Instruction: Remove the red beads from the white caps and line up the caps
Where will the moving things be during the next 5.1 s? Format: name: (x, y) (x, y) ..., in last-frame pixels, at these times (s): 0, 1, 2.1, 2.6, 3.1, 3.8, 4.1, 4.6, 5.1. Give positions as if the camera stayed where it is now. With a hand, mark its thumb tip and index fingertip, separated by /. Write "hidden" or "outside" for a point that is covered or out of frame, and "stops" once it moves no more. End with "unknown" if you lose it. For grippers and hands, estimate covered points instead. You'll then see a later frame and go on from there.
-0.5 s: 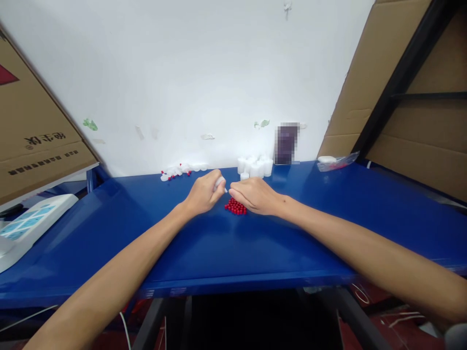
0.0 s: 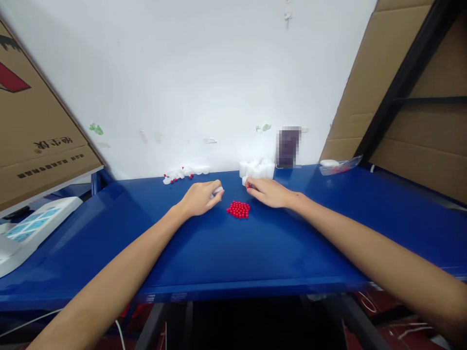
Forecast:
left hand: (222, 192)/(218, 196) (221, 192)/(217, 196) (228, 195)/(225, 197) (228, 180)/(226, 194) (226, 177)/(225, 194) (222, 180)/(225, 190) (223, 187)/(226, 187) (225, 184)/(227, 186) (219, 178)/(226, 173)
right hand: (248, 191)/(249, 193) (251, 204)/(253, 204) (249, 197)/(250, 201) (236, 204)/(227, 203) (238, 200)/(221, 188) (250, 184)/(241, 168) (251, 185)/(243, 169) (252, 188)/(244, 174) (244, 188)/(243, 182)

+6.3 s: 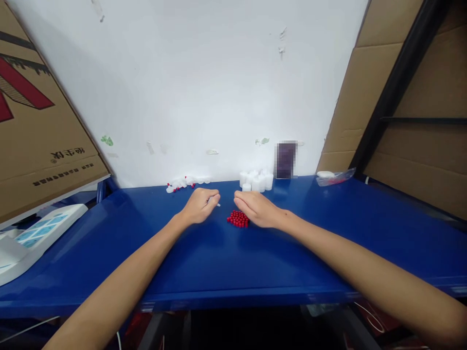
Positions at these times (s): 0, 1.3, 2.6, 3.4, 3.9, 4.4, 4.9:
white nozzle cap: (217, 203) (219, 206) (220, 207) (230, 200) (228, 199) hidden hidden
left hand: (220, 196)/(211, 205) (224, 197)/(216, 209) (225, 198)/(218, 209) (236, 206)/(232, 200) (238, 204)/(229, 195) (206, 188)/(201, 193) (210, 191)/(205, 197)
right hand: (235, 200)/(241, 208) (256, 211)/(252, 210) (253, 216)/(254, 216) (242, 205)/(235, 200) (240, 208)/(226, 196) (251, 195)/(244, 177) (250, 196)/(245, 178)

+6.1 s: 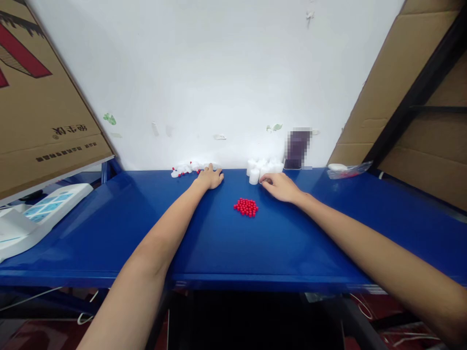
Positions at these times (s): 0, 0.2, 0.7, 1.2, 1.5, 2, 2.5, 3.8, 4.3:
white nozzle cap: hidden hidden hidden hidden hidden (227, 181) (242, 179) hidden (231, 182)
left hand: (223, 175)/(221, 170) (222, 175)/(220, 172) (222, 178)/(222, 174) (220, 177)/(221, 173) (219, 177)/(220, 180) (228, 181)/(220, 185) (246, 182)/(245, 176) (242, 187)/(244, 188) (232, 185)/(234, 185)
right hand: (265, 183)/(259, 183) (263, 184)/(259, 186) (261, 188)/(256, 184) (261, 188)/(255, 184) (261, 188)/(255, 184) (258, 179)/(254, 181) (249, 186)/(248, 187) (248, 183)/(254, 191) (256, 195)/(268, 199)

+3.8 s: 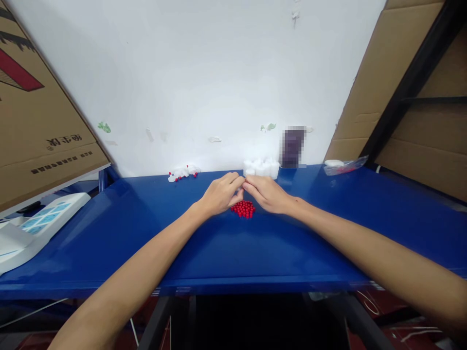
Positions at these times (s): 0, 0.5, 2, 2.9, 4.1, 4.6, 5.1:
left hand: (238, 189)/(241, 189) (229, 186)/(231, 186) (232, 191)/(230, 194) stops
right hand: (244, 185)/(250, 192) (254, 196)/(265, 199) (257, 204)/(259, 206) (259, 205)/(262, 206) (255, 207)/(262, 204) (252, 207)/(253, 205) (254, 204)/(251, 204)

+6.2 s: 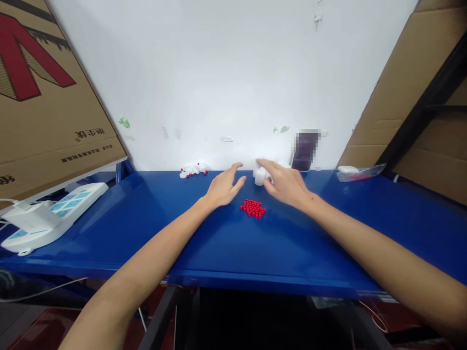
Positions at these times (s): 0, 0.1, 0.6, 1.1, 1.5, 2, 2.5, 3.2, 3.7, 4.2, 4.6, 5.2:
white nozzle cap: hidden hidden hidden hidden hidden (257, 175) (259, 181) (262, 184) (261, 186) (260, 188) stops
left hand: (243, 179)/(243, 167) (235, 181)/(238, 179) (234, 186)/(237, 190) (232, 187)/(238, 187) (236, 185)/(245, 187) (252, 181)/(260, 179) (254, 184)/(250, 187) (256, 182)/(248, 195) (240, 188)/(229, 196) (238, 200)/(238, 199) (243, 192)/(234, 200) (239, 199)/(240, 200)
right hand: (268, 179)/(256, 161) (273, 176)/(262, 158) (264, 183)/(256, 167) (264, 183)/(256, 175) (263, 190)/(254, 183) (258, 187)/(254, 175) (254, 187)/(252, 180) (255, 187)/(256, 191) (262, 176)/(260, 183) (259, 190)/(257, 189) stops

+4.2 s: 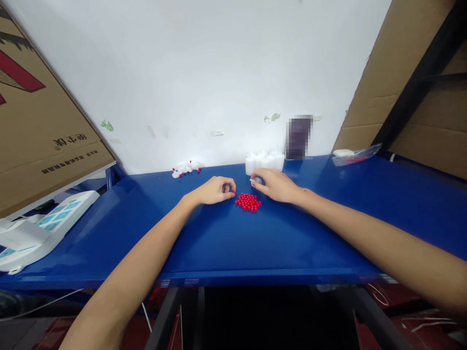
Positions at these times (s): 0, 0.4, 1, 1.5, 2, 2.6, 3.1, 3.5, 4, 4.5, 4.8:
bunch of white caps with red beads: (187, 169) (187, 169) (187, 169) (187, 169) (187, 169) (187, 169) (187, 169) (186, 168) (190, 168) (201, 173) (206, 179)
left hand: (233, 195)/(233, 195) (237, 187)/(229, 196) (234, 195)/(235, 195) (234, 197)/(239, 195) (235, 194)/(235, 195) (194, 173)/(195, 174) (183, 167)/(180, 166) (203, 163)/(192, 163) (204, 167)/(192, 163) (211, 174)/(207, 170) (210, 167)/(210, 163)

